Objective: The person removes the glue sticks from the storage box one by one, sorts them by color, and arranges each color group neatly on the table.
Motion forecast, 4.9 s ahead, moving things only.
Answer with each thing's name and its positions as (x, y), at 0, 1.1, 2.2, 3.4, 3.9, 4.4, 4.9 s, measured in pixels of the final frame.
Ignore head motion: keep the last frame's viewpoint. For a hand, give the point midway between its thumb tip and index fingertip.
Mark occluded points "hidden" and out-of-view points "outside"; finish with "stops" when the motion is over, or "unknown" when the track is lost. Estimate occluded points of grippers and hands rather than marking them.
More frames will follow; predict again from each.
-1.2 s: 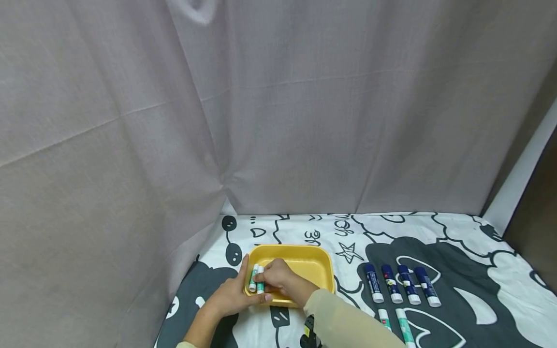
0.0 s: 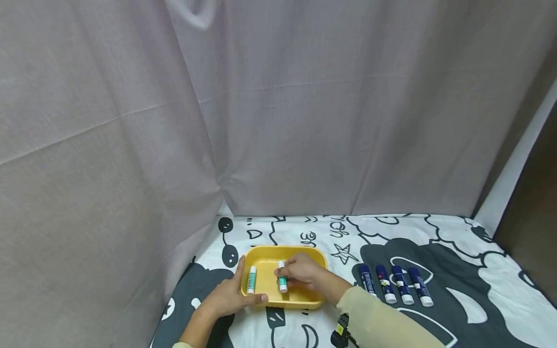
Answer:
green and white glue stick: (282, 276) (313, 278) (355, 296) (402, 317) (414, 325) (416, 328) (417, 331)
right hand: (287, 272) (314, 271) (353, 286) (400, 308) (414, 316) unknown

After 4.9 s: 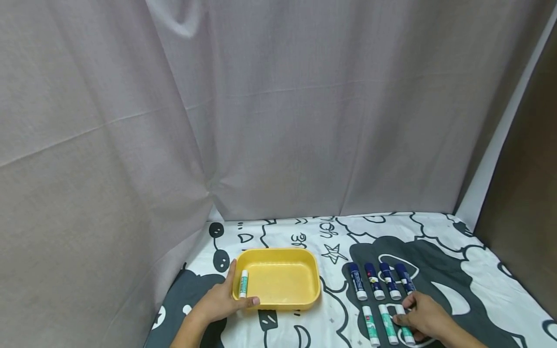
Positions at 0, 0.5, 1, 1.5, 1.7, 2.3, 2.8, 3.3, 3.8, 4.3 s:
right hand: (409, 315) (404, 303) (380, 281) (339, 259) (329, 257) (309, 256) (290, 257) (275, 264) (266, 268) (257, 272)

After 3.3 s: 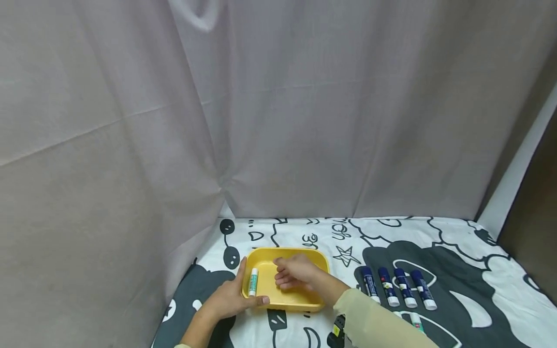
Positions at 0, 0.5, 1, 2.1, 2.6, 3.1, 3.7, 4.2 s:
green and white glue stick: (253, 282) (253, 282) (253, 282) (254, 276) (268, 273) (285, 270) (322, 273) (371, 287)
right hand: (285, 264) (276, 267) (267, 271) (261, 278) (275, 275) (292, 271) (330, 271) (378, 284)

